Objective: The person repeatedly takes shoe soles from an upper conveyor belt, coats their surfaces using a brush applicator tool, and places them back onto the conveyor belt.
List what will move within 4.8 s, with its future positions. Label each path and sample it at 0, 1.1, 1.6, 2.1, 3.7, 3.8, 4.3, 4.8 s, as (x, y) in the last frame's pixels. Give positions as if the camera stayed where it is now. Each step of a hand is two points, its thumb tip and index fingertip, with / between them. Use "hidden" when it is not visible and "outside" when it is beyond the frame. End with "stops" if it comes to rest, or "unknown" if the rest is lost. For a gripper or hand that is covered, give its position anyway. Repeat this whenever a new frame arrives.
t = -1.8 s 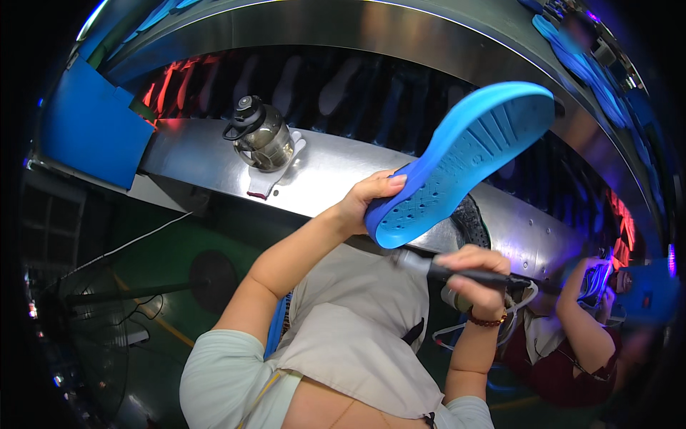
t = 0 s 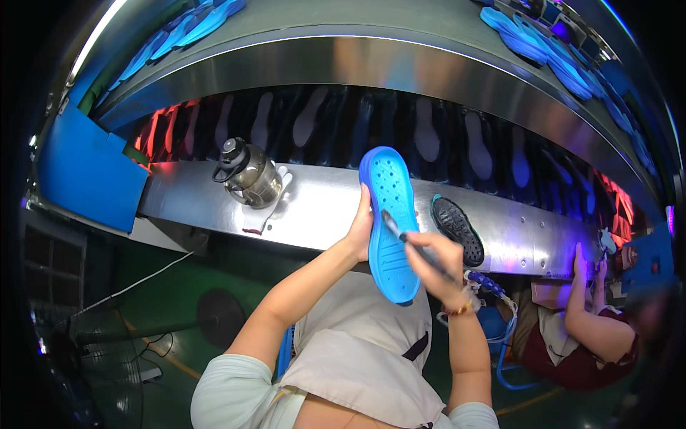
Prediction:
blue shoe sole: (390, 225) (388, 168) (385, 163) (416, 202) (412, 229) (413, 213) outside outside
brush applicator with hose: (420, 250) (427, 258) (430, 258) (422, 304) (458, 222) (459, 259) (467, 260) (471, 269)
left hand: (357, 182)/(408, 196) (338, 192)/(387, 178) (342, 183)/(373, 169) (372, 182)/(403, 191) (378, 215)/(399, 222) (368, 202)/(392, 207) (364, 22)/(387, 14) unknown
right hand: (413, 254)/(414, 243) (421, 269)/(424, 253) (416, 269)/(420, 252) (409, 300)/(407, 290) (465, 220)/(462, 214) (446, 246)/(442, 239) (470, 258)/(463, 250) (477, 270)/(471, 263)

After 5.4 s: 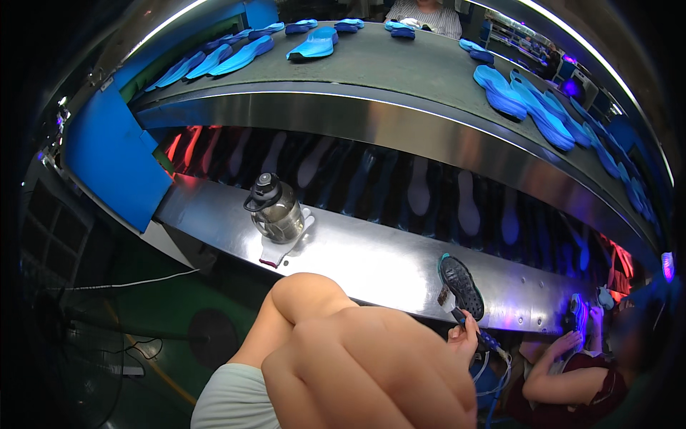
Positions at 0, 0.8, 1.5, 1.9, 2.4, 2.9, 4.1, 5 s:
left hand: outside outside (412, 231)/(424, 206) (415, 244)/(416, 247) outside outside outside (528, 394)/(537, 390)

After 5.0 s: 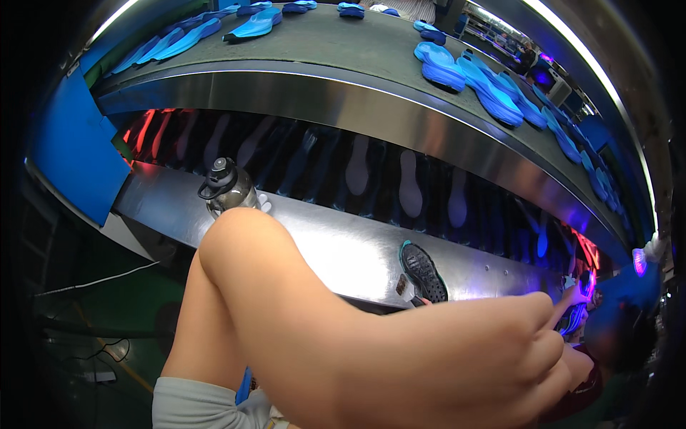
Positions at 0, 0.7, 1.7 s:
brush applicator with hose: (415, 298) (433, 294) (431, 302)
left hand: (480, 389)/(490, 385) (435, 376)/(462, 367) outside
right hand: (430, 307)/(423, 303) (448, 294)/(440, 289) (442, 301)/(434, 295)

